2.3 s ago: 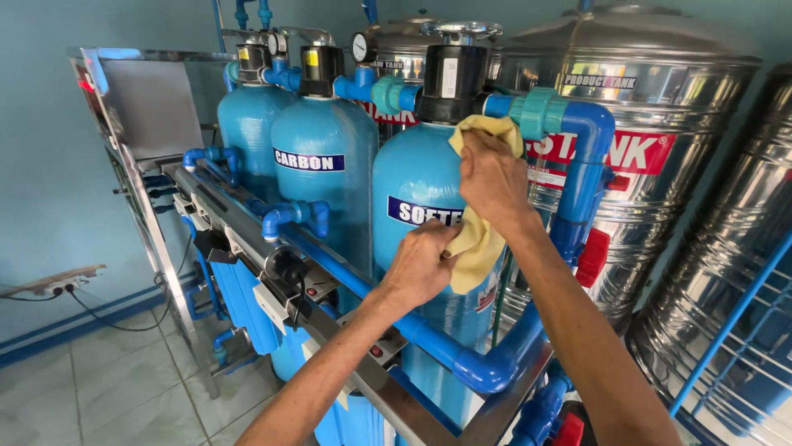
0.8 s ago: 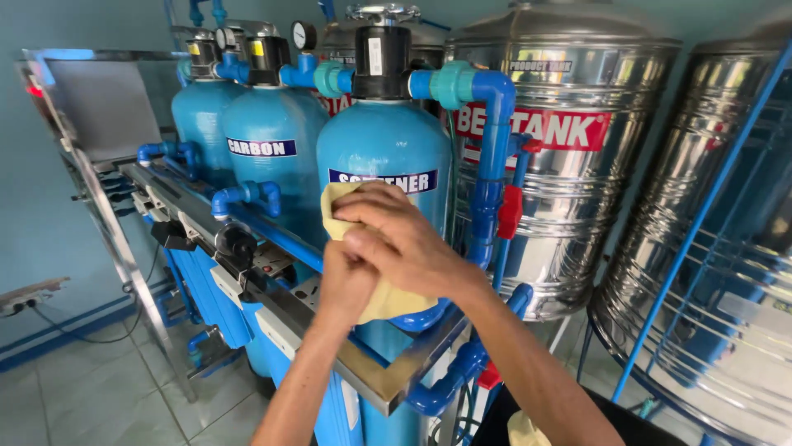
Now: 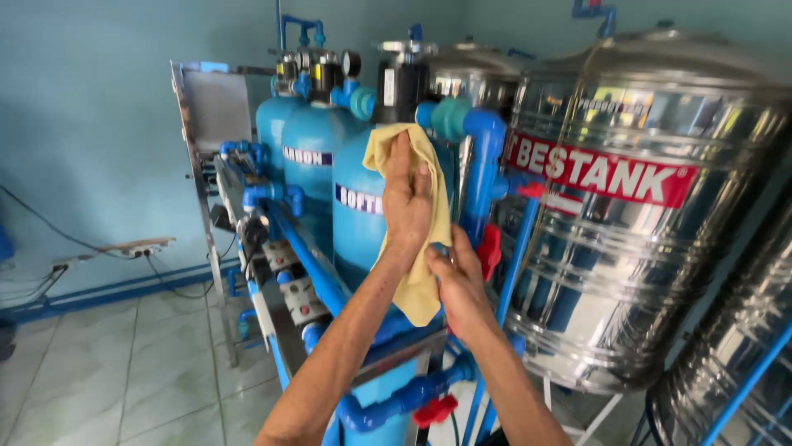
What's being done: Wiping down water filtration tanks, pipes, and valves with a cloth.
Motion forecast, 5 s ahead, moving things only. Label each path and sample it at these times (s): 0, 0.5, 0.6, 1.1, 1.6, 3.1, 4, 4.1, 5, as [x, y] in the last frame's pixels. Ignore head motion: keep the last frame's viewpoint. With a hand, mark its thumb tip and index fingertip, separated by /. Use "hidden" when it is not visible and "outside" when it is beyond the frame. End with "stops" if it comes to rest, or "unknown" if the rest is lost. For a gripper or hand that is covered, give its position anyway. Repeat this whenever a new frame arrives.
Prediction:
yellow cloth: [421, 217] [445, 179] [447, 186] [450, 184] [462, 187] [456, 260] [483, 233] [484, 235] [570, 308]
left hand: [422, 164]/[400, 131] [472, 166]/[477, 134] [470, 166]/[470, 140] [455, 153]/[439, 121] [471, 144]/[470, 122] [457, 224]/[442, 191] [483, 179]/[457, 176] [481, 179]/[461, 172] [508, 272]/[522, 260]
right hand: [430, 252]/[434, 226] [433, 237]/[436, 215] [441, 237]/[445, 222] [438, 249]/[445, 223] [449, 242]/[456, 226] [453, 310]/[456, 293] [462, 287]/[463, 272] [458, 287]/[458, 273] [588, 240]/[584, 214]

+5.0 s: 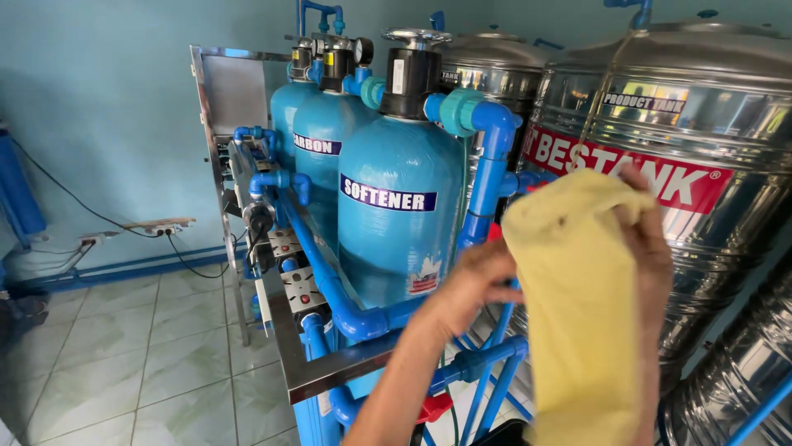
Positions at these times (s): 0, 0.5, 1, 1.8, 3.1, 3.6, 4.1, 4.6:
yellow cloth: [578, 291] [536, 222] [504, 221] [516, 159] [498, 363] [460, 341] [489, 330] [500, 323]
left hand: [514, 251]/[532, 241] [527, 280]/[514, 252] [493, 252]/[484, 232] [523, 200]/[512, 172] [469, 417]/[472, 381] [455, 395]/[450, 355] [490, 388]/[480, 343] [517, 374]/[510, 334]
right hand: [603, 219]/[601, 191] [553, 145]/[552, 139] [501, 157]/[534, 157] [512, 97]/[533, 93] [520, 312]/[528, 303] [456, 285]/[480, 265] [464, 279]/[468, 277] [488, 274]/[477, 266]

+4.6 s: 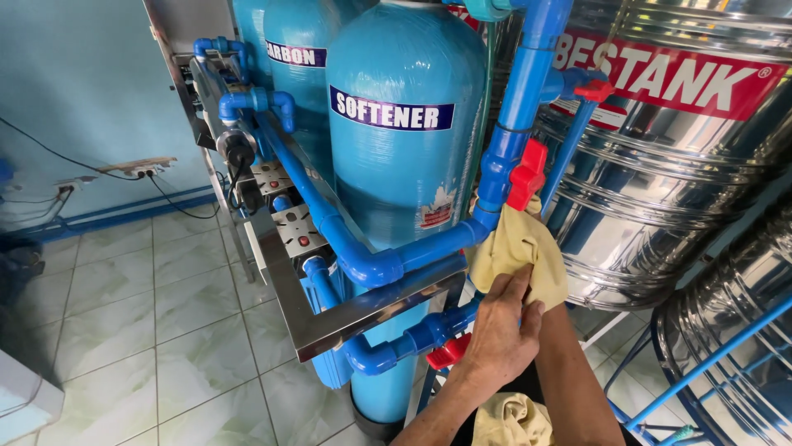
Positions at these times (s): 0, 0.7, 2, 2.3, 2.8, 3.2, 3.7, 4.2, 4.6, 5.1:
yellow cloth: [517, 254] [507, 247] [523, 256] [533, 271] [457, 242] [449, 259] [458, 265] [473, 270] [475, 271] [448, 295]
left hand: [536, 306]/[529, 266] [519, 300]/[518, 270] [532, 309]/[528, 297] [481, 277]/[496, 267] [475, 192]/[474, 176] [476, 208]/[469, 201] [480, 212]/[471, 198] [490, 239]/[502, 230] [478, 219]/[483, 207] [421, 224]/[413, 210]
right hand: [504, 201]/[491, 193] [508, 218]/[497, 199] [513, 232]/[509, 209] [567, 246]/[555, 239] [454, 288]/[445, 276] [469, 281]/[457, 278] [475, 288]/[462, 281] [468, 299]/[457, 290] [470, 305]/[465, 297] [483, 344]/[467, 328]

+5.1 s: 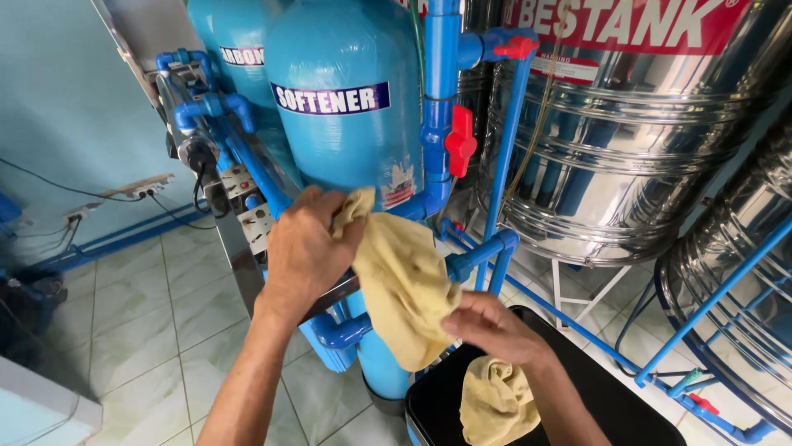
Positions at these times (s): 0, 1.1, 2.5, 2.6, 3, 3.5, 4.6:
yellow cloth: [402, 282] [463, 250] [523, 357] [540, 368] [644, 392] [592, 407] outside
pale yellow cloth: [497, 400] [497, 400] [497, 400] [497, 400] [546, 419] outside outside
left hand: [362, 217]/[355, 205] [448, 208]/[445, 201] outside/[477, 434] outside/[496, 428] outside/[535, 435] [387, 424]/[396, 410] outside
right hand: [446, 326]/[431, 313] [484, 268]/[478, 251] [548, 344]/[541, 327] [570, 353]/[565, 335] [660, 391]/[670, 379] [599, 405]/[604, 384] [396, 443]/[377, 426]

